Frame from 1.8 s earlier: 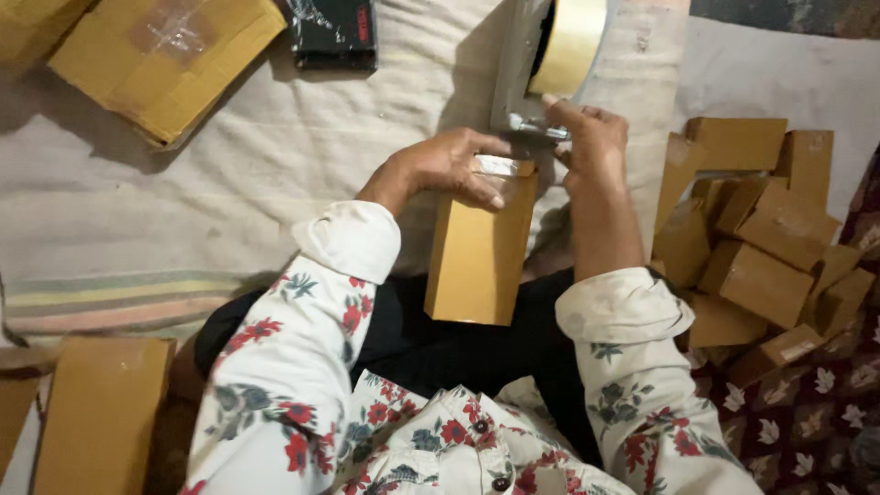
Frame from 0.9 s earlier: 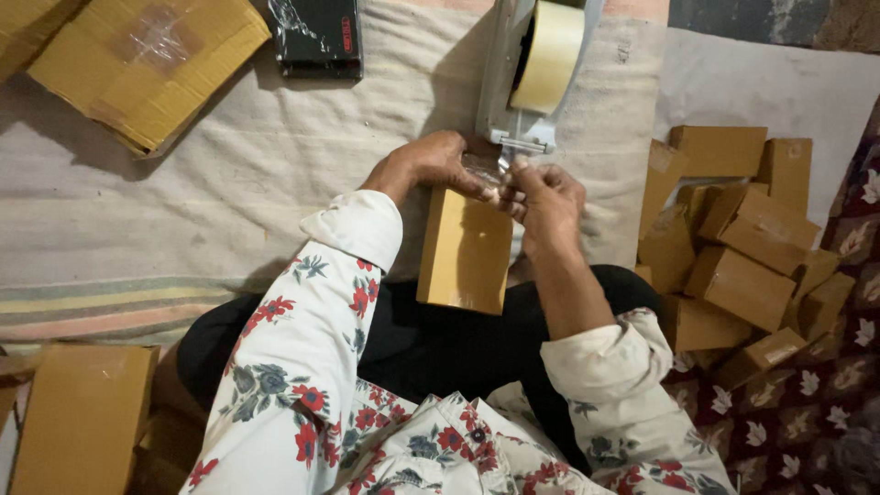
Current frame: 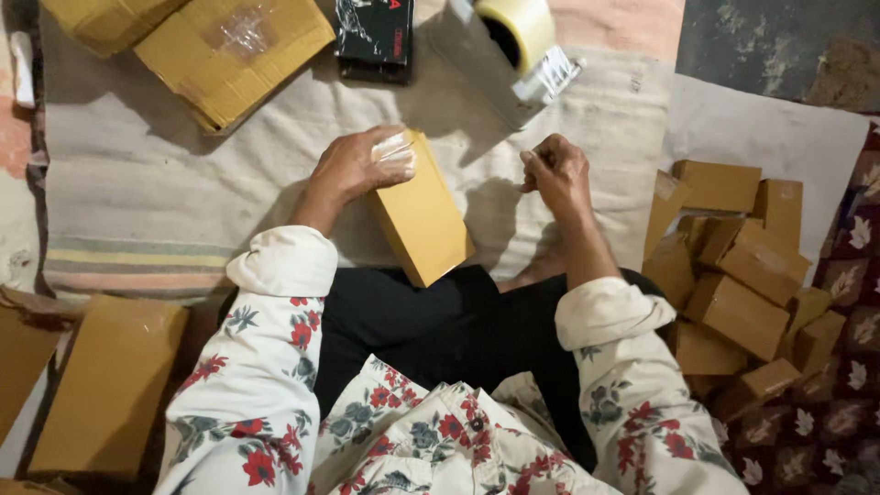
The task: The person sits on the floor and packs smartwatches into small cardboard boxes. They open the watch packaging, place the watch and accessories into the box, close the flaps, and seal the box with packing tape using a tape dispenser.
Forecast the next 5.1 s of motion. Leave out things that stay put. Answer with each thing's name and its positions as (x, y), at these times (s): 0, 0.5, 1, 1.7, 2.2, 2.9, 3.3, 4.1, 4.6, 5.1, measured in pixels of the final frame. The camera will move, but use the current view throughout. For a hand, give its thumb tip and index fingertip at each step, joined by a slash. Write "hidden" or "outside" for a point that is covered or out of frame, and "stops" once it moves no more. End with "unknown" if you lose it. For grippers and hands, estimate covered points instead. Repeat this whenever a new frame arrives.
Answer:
small brown cardboard box: (418, 209) (403, 193) (418, 201) (429, 201) (423, 200) (420, 186) (401, 162) (405, 150) (412, 146) (411, 144)
grey tape dispenser with tape roll: (512, 48) (512, 48) (512, 48) (512, 48) (512, 48) (512, 48) (512, 48) (512, 48) (530, 32) (518, 45)
left hand: (403, 177)/(392, 128) (388, 157)/(376, 115) (392, 183)/(399, 143) (372, 176)/(379, 134) (391, 159)/(373, 157) (402, 158)/(363, 128) (400, 142)/(326, 107) (423, 205)/(403, 113) (416, 200)/(410, 107) (419, 198)/(406, 103)
right hand: (527, 149)/(532, 157) (424, 159)/(433, 176) (407, 147)/(414, 166) (390, 169)/(410, 168) (386, 177)/(420, 170) (454, 205)/(503, 184) (439, 138)/(472, 108) (413, 222)/(420, 158) (533, 111)/(611, 11) (493, 123)/(562, 97)

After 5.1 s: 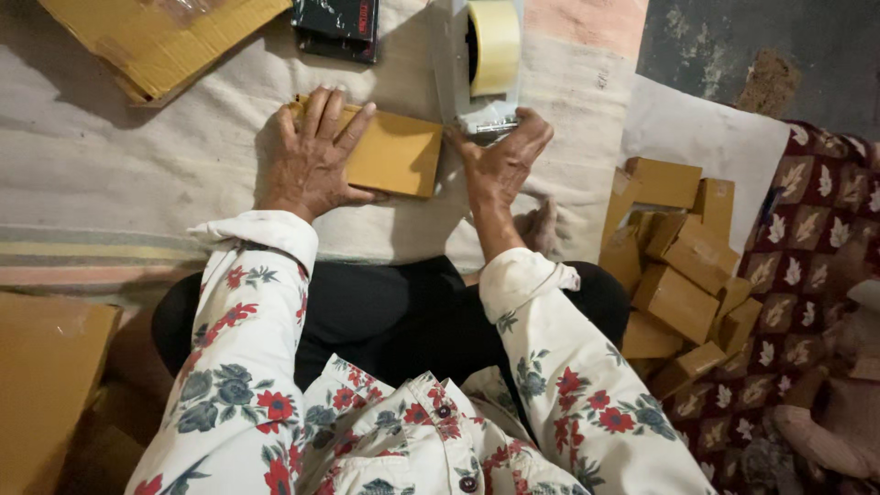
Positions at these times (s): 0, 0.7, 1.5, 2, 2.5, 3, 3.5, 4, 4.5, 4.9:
small brown cardboard box: (371, 148) (360, 156) (363, 181) (370, 179) (348, 158) (347, 152) (350, 136) (348, 145) (346, 143) (350, 137)
left hand: (377, 205)/(369, 106) (364, 185)/(341, 104) (323, 216)/(359, 152) (331, 216)/(362, 137) (248, 137)/(248, 150) (284, 144)/(266, 151) (283, 125)/(265, 122) (331, 100)/(286, 94) (335, 104)/(292, 103) (335, 127)/(301, 73)
right hand: (454, 135)/(522, 116) (340, 182)/(369, 115) (404, 190)/(401, 136) (392, 205)/(401, 156) (400, 229)/(416, 198) (396, 164)/(424, 136) (396, 143)/(427, 131) (366, 115)/(386, 113) (367, 119)/(376, 115) (339, 140)/(358, 79)

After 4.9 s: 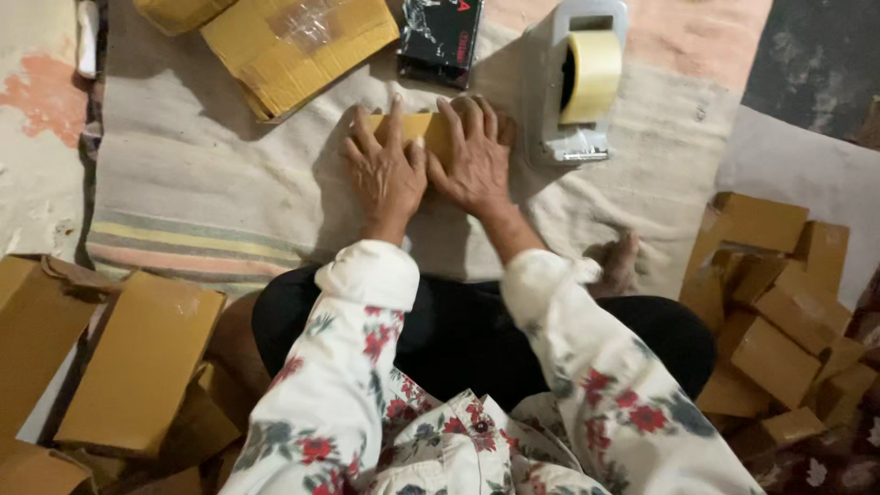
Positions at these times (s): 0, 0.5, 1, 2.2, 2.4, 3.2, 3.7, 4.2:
small brown cardboard box: (432, 146) (434, 156) (442, 153) (428, 143) (426, 142) (430, 153) (516, 223) (795, 344)
left hand: (418, 136)/(391, 88) (392, 187)/(409, 108) (442, 136)/(413, 116) (446, 119)/(397, 106) (444, 118)/(396, 106) (406, 119)/(365, 94) (352, 304)/(326, 280) (356, 294)/(331, 279)
right hand: (421, 148)/(442, 90) (461, 196)/(435, 116) (455, 143)/(484, 134) (449, 124)/(472, 114) (447, 122)/(470, 114) (434, 160)/(480, 130) (565, 228)/(561, 213) (797, 286)/(791, 281)

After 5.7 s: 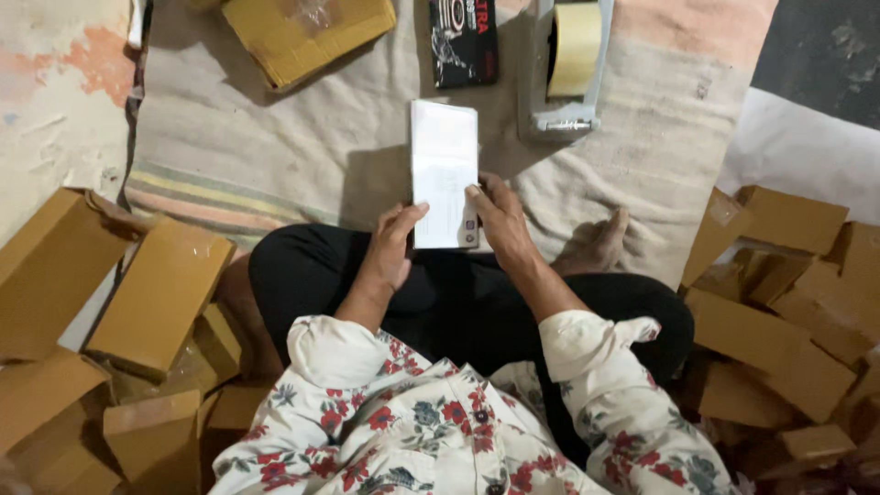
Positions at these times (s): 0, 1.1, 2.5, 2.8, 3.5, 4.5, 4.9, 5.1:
white tray with smartwatch and accessories: (444, 175) (437, 171) (473, 122) (467, 142) (476, 187) (458, 191) (467, 176) (455, 141)
black ULTRA watch box lid: hidden (412, 159) (344, 156) stops
left hand: (421, 200)/(435, 194) (424, 187)/(419, 196) (395, 160)/(402, 149) (388, 142)/(410, 144) (410, 175)/(420, 174) (452, 147)/(440, 150) (438, 159)/(450, 129) (412, 111)/(411, 101)
right hand: (472, 184)/(468, 172) (440, 211)/(460, 174) (472, 171)/(468, 162) (453, 193)/(459, 181) (443, 206)/(496, 142) (478, 172)/(487, 180) (541, 148)/(534, 140) (504, 147)/(517, 140)

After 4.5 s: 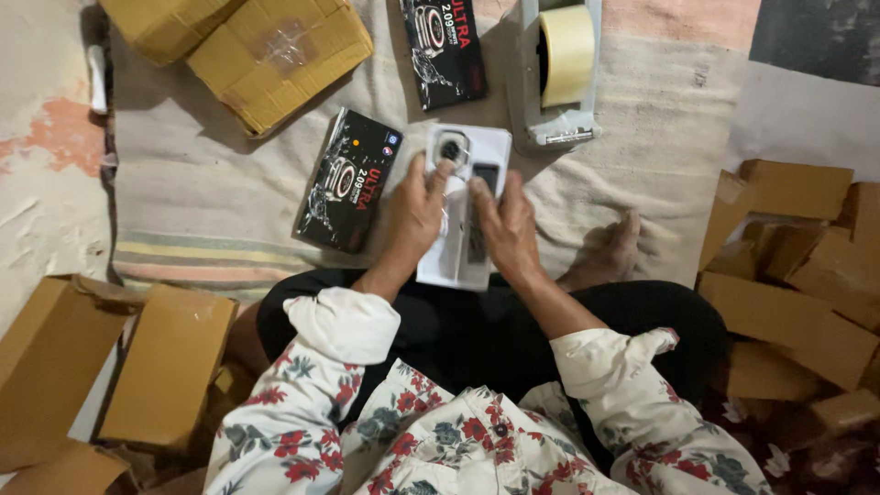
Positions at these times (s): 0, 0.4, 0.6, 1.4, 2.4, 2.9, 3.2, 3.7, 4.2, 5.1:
white tray with smartwatch and accessories: (462, 206) (471, 193) (453, 159) (458, 172) (438, 143) (444, 166) (443, 164) (479, 115) (496, 132) (461, 199)
black ULTRA watch box lid: (346, 180) (346, 180) (346, 180) (346, 180) (346, 180) (346, 180) (346, 180) (351, 178) (314, 165) (441, 163)
left hand: (450, 162)/(437, 163) (438, 182)/(446, 144) (404, 134)/(400, 119) (375, 122)/(422, 147) (332, 107)/(387, 129) (383, 130)/(404, 140) (406, 142)/(394, 128) (369, 199)/(306, 147) (339, 209)/(280, 120) (447, 223)/(459, 137)
right hand: (481, 185)/(491, 190) (547, 155)/(538, 144) (508, 159)/(519, 147) (444, 202)/(513, 138) (393, 244)/(435, 174) (487, 157)/(532, 121) (502, 145)/(520, 117) (526, 160)/(531, 146) (544, 163)/(554, 148) (495, 177)/(498, 162)

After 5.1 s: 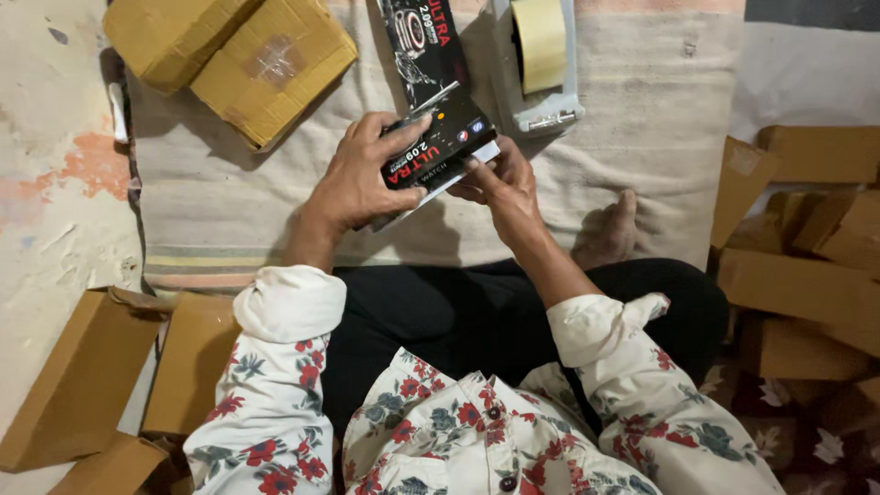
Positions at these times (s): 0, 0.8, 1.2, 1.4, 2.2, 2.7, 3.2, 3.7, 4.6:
black ULTRA watch box lid: (419, 151) (453, 158) (459, 162) (460, 163) (444, 146) (431, 139) (442, 135) (444, 128) (446, 114)
small brown cardboard box with end flap: hidden hidden hidden hidden hidden hidden outside (430, 173) (429, 193)
left hand: (424, 205)/(427, 122) (469, 175)/(428, 133) (449, 180)/(432, 160) (448, 182)/(430, 162) (425, 164)/(412, 148) outside outside (404, 258)/(392, 250) (424, 170)/(379, 137)
right hand: (472, 159)/(476, 146) (479, 164)/(512, 143) (473, 176)/(494, 152) (484, 169)/(498, 147) (464, 166)/(478, 120) (438, 154)/(445, 148) (438, 140)/(444, 137) (459, 139)/(472, 104) (456, 143)/(440, 151)

